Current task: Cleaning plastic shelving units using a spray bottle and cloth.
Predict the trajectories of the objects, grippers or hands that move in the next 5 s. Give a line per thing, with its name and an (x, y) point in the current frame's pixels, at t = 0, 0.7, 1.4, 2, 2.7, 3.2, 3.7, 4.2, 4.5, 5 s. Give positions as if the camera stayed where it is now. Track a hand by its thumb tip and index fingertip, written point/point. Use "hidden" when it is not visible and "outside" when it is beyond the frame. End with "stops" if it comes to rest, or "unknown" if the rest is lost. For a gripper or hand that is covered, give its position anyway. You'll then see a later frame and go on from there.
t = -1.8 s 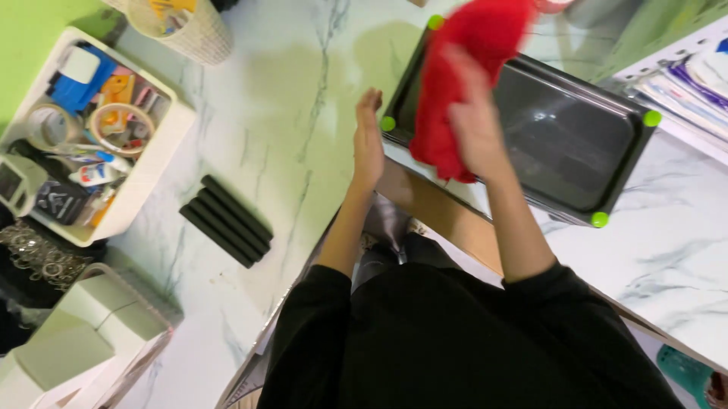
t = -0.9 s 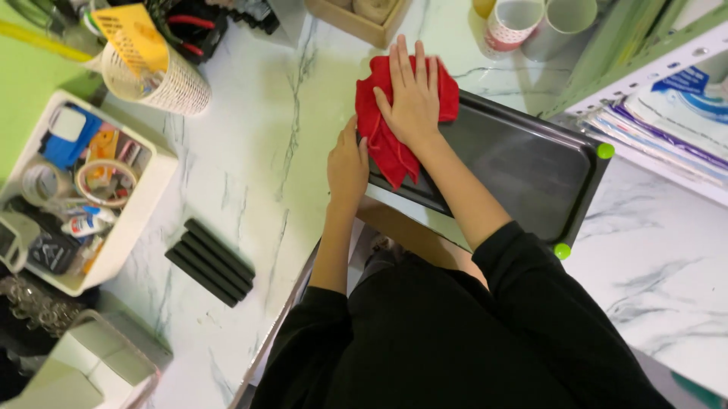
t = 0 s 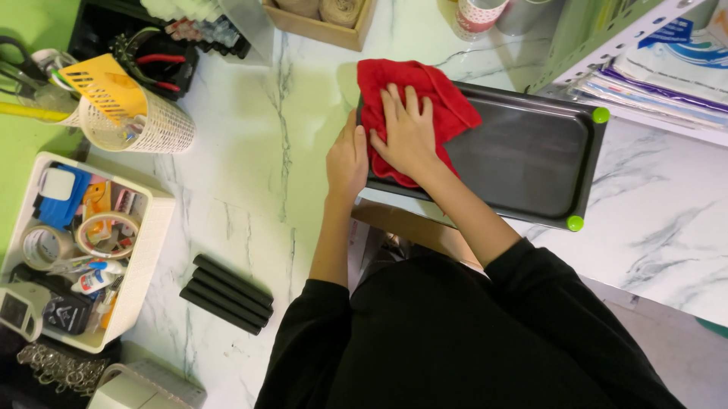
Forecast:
red cloth: (412, 114) (470, 151) (438, 137) (453, 130) (543, 163) (543, 142) (572, 167) (542, 199) (511, 195) (511, 131)
black shelf tray with green corner caps: (480, 151) (467, 145) (469, 145) (467, 147) (480, 142) (494, 133) (502, 129) (504, 129) (505, 132) (491, 138)
left hand: (359, 128)/(354, 110) (341, 130)/(348, 108) (338, 130)/(350, 110) (347, 138)/(350, 107) (394, 138)/(395, 111) (479, 207)/(495, 139) (479, 205)/(483, 127) (485, 199)/(481, 114) (487, 192)/(488, 116) (416, 142)/(413, 116)
right hand: (374, 133)/(389, 91) (471, 181)/(449, 187) (372, 164)/(356, 155) (386, 112)/(388, 88) (518, 138)/(512, 114) (501, 141)/(520, 105) (545, 158)/(579, 142) (512, 193)/(539, 189) (500, 180)/(509, 162) (494, 147)/(536, 106)

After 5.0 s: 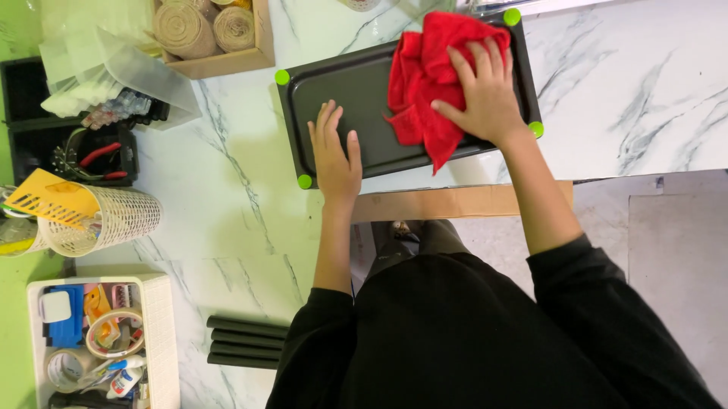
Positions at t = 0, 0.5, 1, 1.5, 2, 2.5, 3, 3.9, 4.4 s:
red cloth: (441, 82) (341, 145) (446, 154) (392, 107) (467, 47) (556, 48) (572, 96) stops
black shelf tray with green corner caps: (407, 99) (408, 103) (403, 101) (411, 97) (408, 101) (413, 97) (428, 98) (435, 89) (427, 100)
left hand: (352, 132)/(339, 109) (331, 163)/(318, 131) (326, 145)/(319, 121) (349, 135)/(339, 110) (372, 134)/(347, 106) (369, 132)/(353, 111) (432, 139)/(437, 131) (427, 158)/(445, 161) (403, 162)/(410, 158)
right hand: (434, 103)/(455, 46) (347, 159)/(329, 133) (458, 155)/(457, 122) (402, 140)/(381, 104) (476, 81)/(475, 47) (563, 85)/(588, 48) (549, 92)/(558, 86) (557, 86)/(560, 74) (419, 98)/(413, 71)

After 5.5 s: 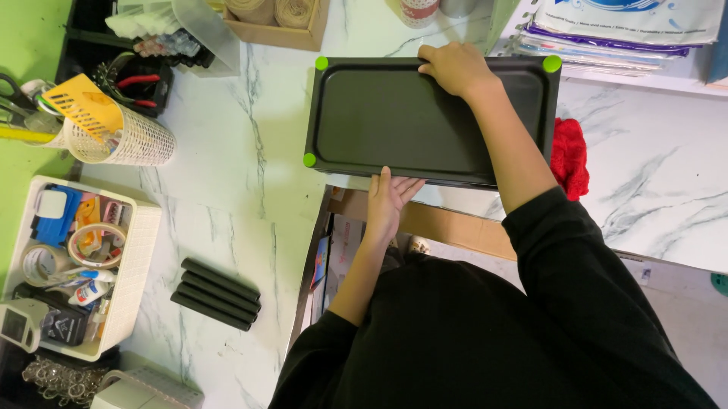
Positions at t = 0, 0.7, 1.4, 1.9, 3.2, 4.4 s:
red cloth: (569, 159) (569, 159) (569, 159) (569, 159) (569, 159) (555, 169)
black shelf tray with green corner caps: (430, 120) (423, 116) (365, 142) (250, 201) (188, 183) (221, 187)
black plastic tube: hidden hidden hidden (385, 155) (385, 155) (427, 159)
left hand: (386, 167)/(398, 169) (387, 165)/(393, 157) (307, 194)/(320, 186) (195, 246)/(210, 242) (214, 229)/(201, 214) (463, 178)/(469, 155)
right hand: (420, 68)/(427, 58) (423, 66)/(431, 57) (365, 96)/(356, 70) (261, 176)/(249, 151) (255, 227)/(240, 192) (597, 178)/(602, 158)

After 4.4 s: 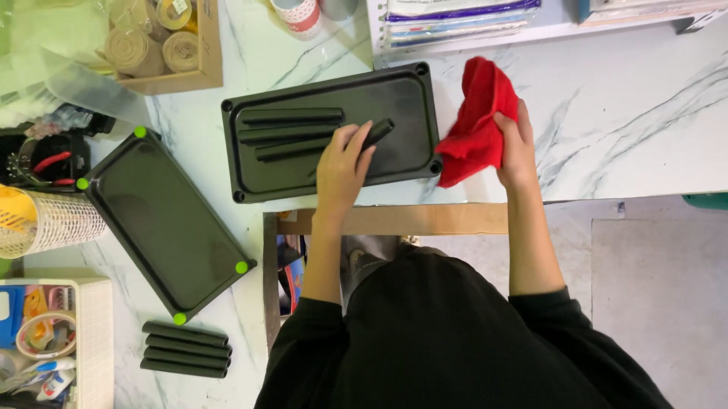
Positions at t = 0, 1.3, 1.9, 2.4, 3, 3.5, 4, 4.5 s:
red cloth: (478, 123) (393, 114) (263, 225) (234, 313) (233, 284) (268, 221) (352, 180) (390, 133)
black plastic tube: (355, 145) (401, 119) (211, 193) (172, 325) (170, 315) (187, 238) (195, 248) (195, 248)
black plastic tube: (292, 149) (292, 149) (292, 149) (292, 149) (292, 149) (292, 149) (291, 188) (319, 144)
left hand: (372, 149)/(369, 126) (390, 211)/(369, 178) (248, 267)/(199, 244) (167, 327)/(168, 327) (156, 317)/(131, 324) (192, 254)/(170, 248) (279, 202)/(269, 181) (300, 178)/(295, 168)
right hand: (497, 116)/(498, 97) (401, 86)/(379, 85) (230, 229)/(224, 218) (195, 320)/(193, 306) (194, 291)/(192, 277) (234, 217)/(234, 209) (339, 169)/(329, 160) (392, 134)/(378, 115)

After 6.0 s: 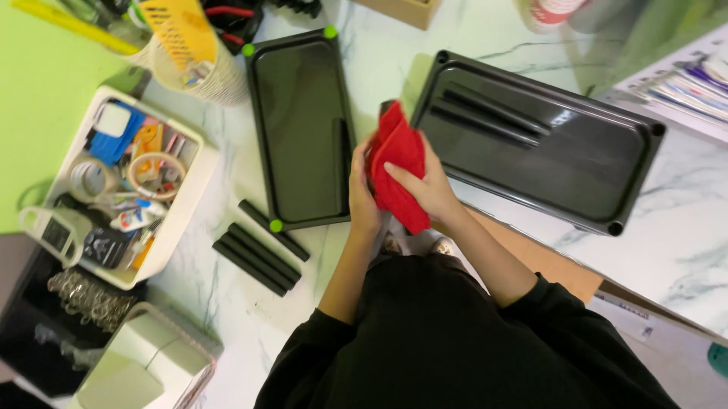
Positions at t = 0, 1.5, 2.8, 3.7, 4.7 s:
red cloth: (399, 167) (399, 201) (612, 143) (495, 138) (344, 191)
black plastic tube: (384, 153) (327, 167) (327, 149) stops
black plastic tube: (485, 125) (485, 125) (568, 182) (473, 126) (316, 154)
left hand: (360, 160)/(370, 137) (334, 137)/(313, 118) (551, 207)/(548, 213) (450, 148)/(446, 125) (308, 133)/(314, 126)
right hand: (392, 164)/(407, 126) (388, 195)/(391, 166) (638, 132)/(637, 111) (489, 135)/(510, 101) (329, 187)/(332, 152)

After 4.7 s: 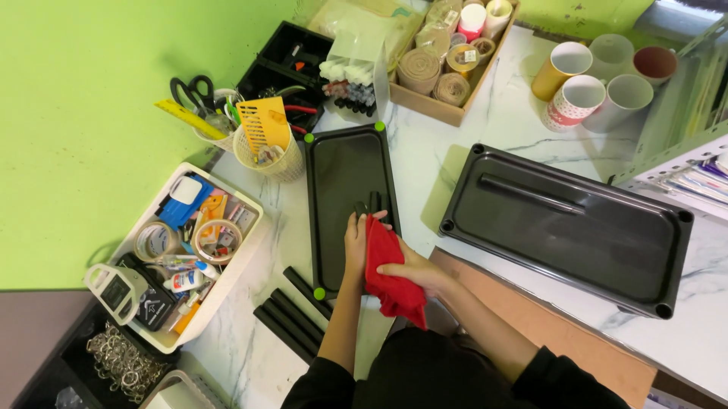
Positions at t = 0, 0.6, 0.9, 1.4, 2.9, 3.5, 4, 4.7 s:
red cloth: (392, 270) (410, 282) (445, 273) (560, 288) (519, 248) (410, 269) (429, 266) (470, 175)
black plastic tube: (363, 233) (349, 239) (367, 227) (349, 229) stops
black plastic tube: (531, 195) (531, 195) (531, 195) (537, 186) (525, 230) (371, 218) (335, 217) (343, 220)
left hand: (362, 214)/(367, 208) (350, 208)/(335, 198) (378, 207)/(367, 190) (522, 198)/(535, 174) (496, 262)/(483, 238) (378, 222)/(379, 215) (339, 217)/(325, 204) (443, 219)/(432, 194)
right hand: (381, 266)/(382, 232) (398, 270)/(398, 244) (441, 255)/(434, 234) (582, 274)/(561, 254) (516, 241)/(530, 218) (405, 240)/(396, 236) (439, 249)/(433, 234) (435, 178)/(438, 155)

